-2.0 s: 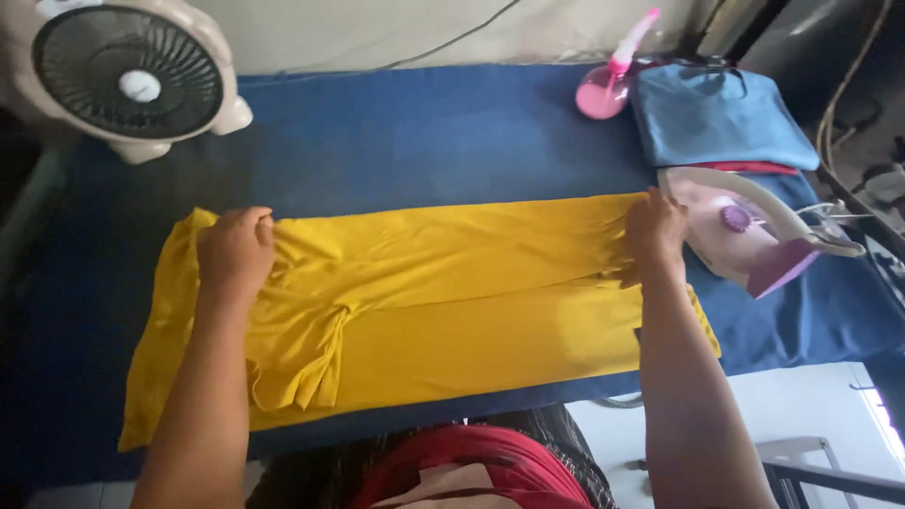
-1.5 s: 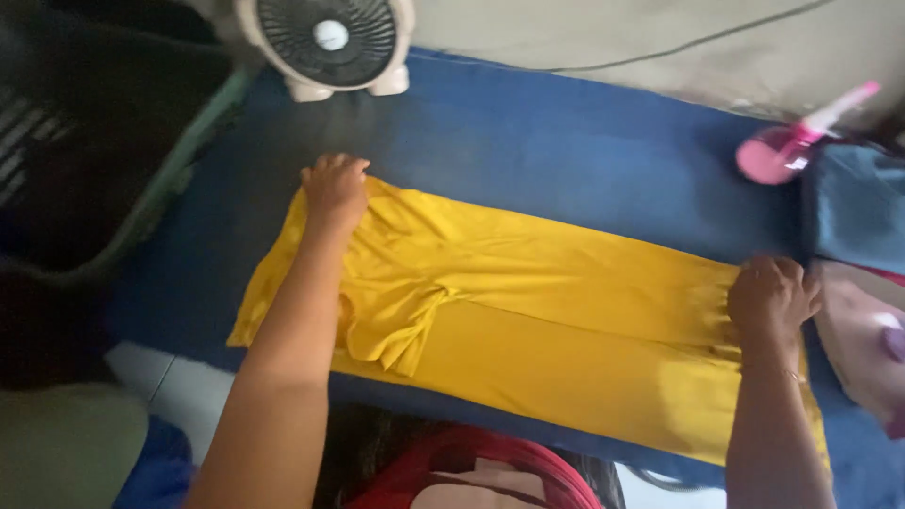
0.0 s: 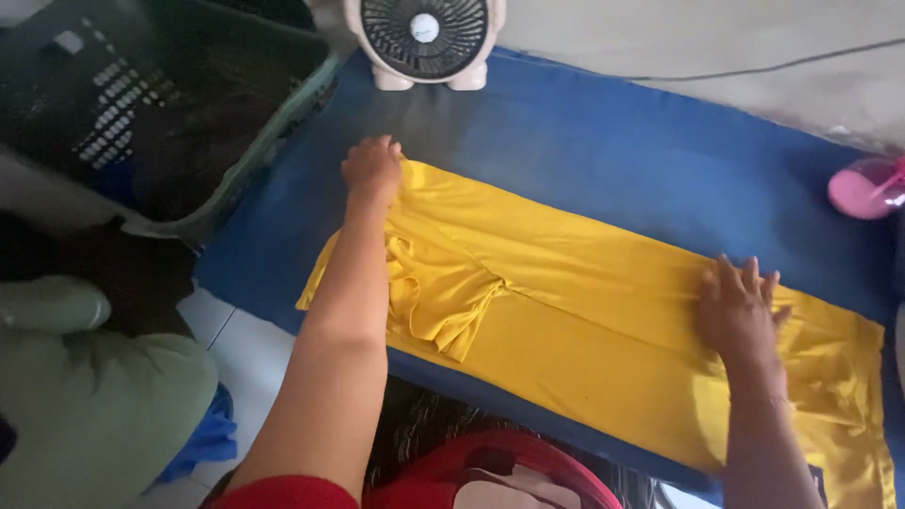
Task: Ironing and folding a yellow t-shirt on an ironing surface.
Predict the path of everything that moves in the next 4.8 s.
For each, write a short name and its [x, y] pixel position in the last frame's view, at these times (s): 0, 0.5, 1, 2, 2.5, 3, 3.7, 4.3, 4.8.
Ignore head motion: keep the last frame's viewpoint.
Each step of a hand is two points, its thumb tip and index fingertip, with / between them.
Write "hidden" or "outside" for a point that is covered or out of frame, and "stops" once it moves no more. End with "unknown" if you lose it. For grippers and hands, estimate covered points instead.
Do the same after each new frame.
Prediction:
yellow t-shirt: [583, 318] [572, 317] [560, 320] [554, 305] [552, 310] [569, 320] [575, 317] [572, 308] [576, 300]
left hand: [393, 143]/[389, 140] [378, 143]/[374, 144] [545, 264]/[536, 228] [569, 309]/[561, 304] [605, 286]/[605, 272] [611, 307]/[609, 256] [453, 289]/[437, 295] [438, 170]/[441, 169] [442, 170]/[448, 156]
right hand: [711, 284]/[721, 256] [719, 273]/[723, 267] [682, 321]/[723, 308] [888, 408]/[881, 408] [853, 342]/[865, 339] [790, 317]/[829, 318] [605, 287]/[625, 260] [610, 237]/[617, 216] [584, 225]/[600, 201]

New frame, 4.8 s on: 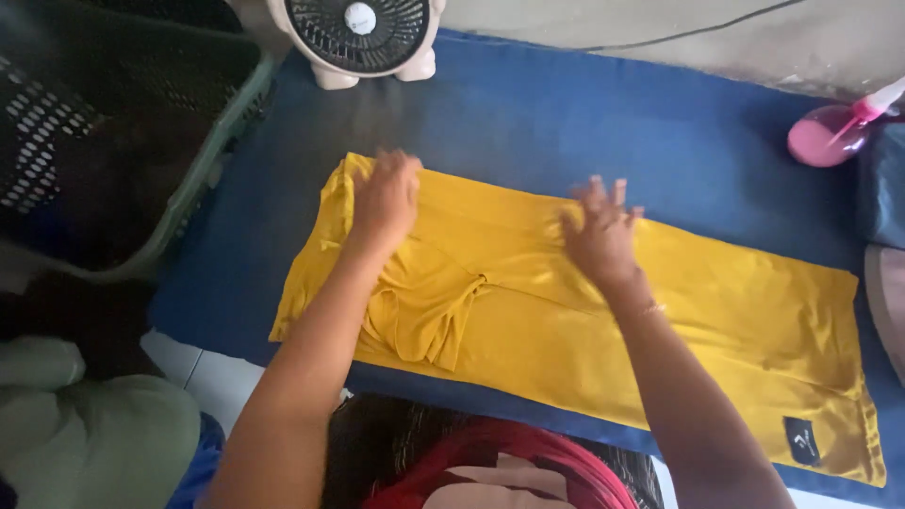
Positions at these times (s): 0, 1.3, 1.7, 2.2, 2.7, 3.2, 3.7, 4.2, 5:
yellow t-shirt: [566, 297] [571, 322] [566, 317] stops
left hand: [412, 180]/[416, 165] [394, 183]/[390, 164] [488, 215]/[474, 173] [556, 289]/[541, 234] [553, 297]/[574, 258] [562, 307]/[559, 308] [547, 309]/[548, 295] [536, 314]/[521, 320] [516, 327]/[514, 299]
right hand: [564, 219]/[577, 192] [518, 275]/[528, 233] [562, 274]/[579, 232] [706, 292]/[730, 264] [763, 312]/[784, 288] [767, 325]/[793, 303] [732, 314]/[756, 283] [552, 253]/[550, 224] [472, 242]/[468, 214]

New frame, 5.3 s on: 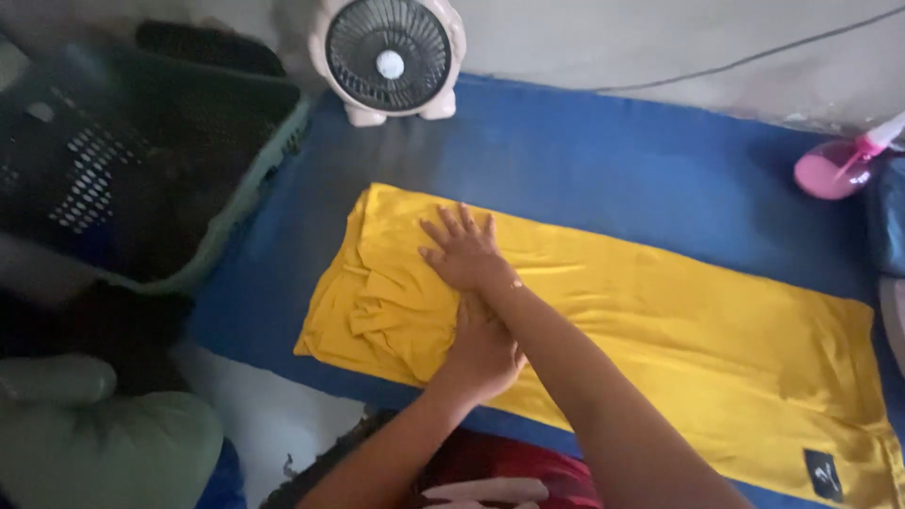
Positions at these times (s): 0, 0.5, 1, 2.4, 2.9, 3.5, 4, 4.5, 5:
yellow t-shirt: [587, 325] [589, 328] [581, 335] [560, 330] [560, 330] [554, 327] [550, 327] [559, 332] [559, 332]
white and purple iron: [895, 318] [895, 318] [895, 318] outside [854, 381] [856, 419] stops
left hand: [534, 338]/[529, 305] [396, 181]/[395, 167] [412, 184]/[410, 168] [574, 305]/[556, 249] [575, 303]/[556, 247] [563, 248]/[539, 257] [553, 227]/[549, 232] [595, 274]/[585, 236] [644, 327]/[635, 281]
right hand: [423, 252]/[425, 226] [473, 261]/[478, 231] [531, 264]/[539, 231] outside [836, 349]/[890, 369] outside/[880, 313] [854, 294]/[856, 290] [888, 302]/[850, 285] [858, 376]/[896, 387]

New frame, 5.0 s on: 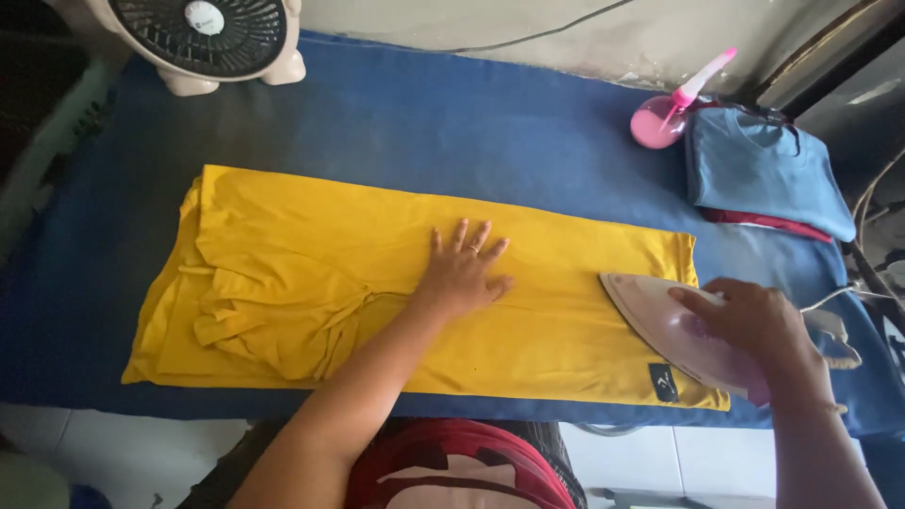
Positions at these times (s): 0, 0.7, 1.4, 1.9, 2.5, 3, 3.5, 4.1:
yellow t-shirt: [431, 294] [431, 294] [431, 294] [431, 294] [431, 294] [449, 294] stops
white and purple iron: [686, 328] [645, 230] [770, 282] [629, 172] [486, 207] [489, 212] [489, 214] [501, 264]
left hand: [515, 280]/[505, 237] [516, 287]/[506, 239] [504, 279]/[496, 237] [425, 289]/[401, 238] [426, 292]/[402, 237] [424, 300]/[422, 298] stops
right hand: [678, 293]/[705, 297] [632, 187]/[667, 232] [781, 272]/[775, 258] [604, 151]/[638, 158] [442, 183]/[479, 178] [448, 184]/[486, 183] [447, 187]/[486, 187] [468, 249]/[499, 238]

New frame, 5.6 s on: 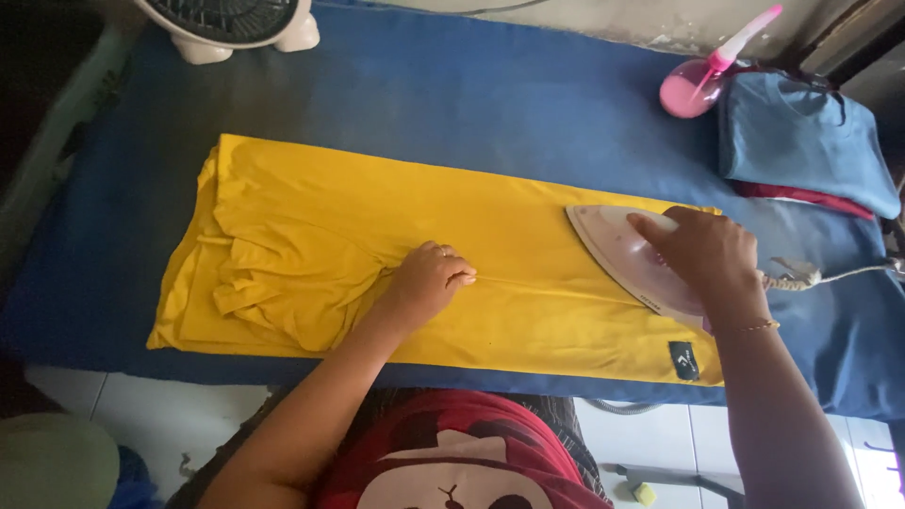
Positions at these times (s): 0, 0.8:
white and purple iron: [645, 260] [589, 223]
right hand: [636, 220]/[669, 250] [564, 187]/[599, 193]

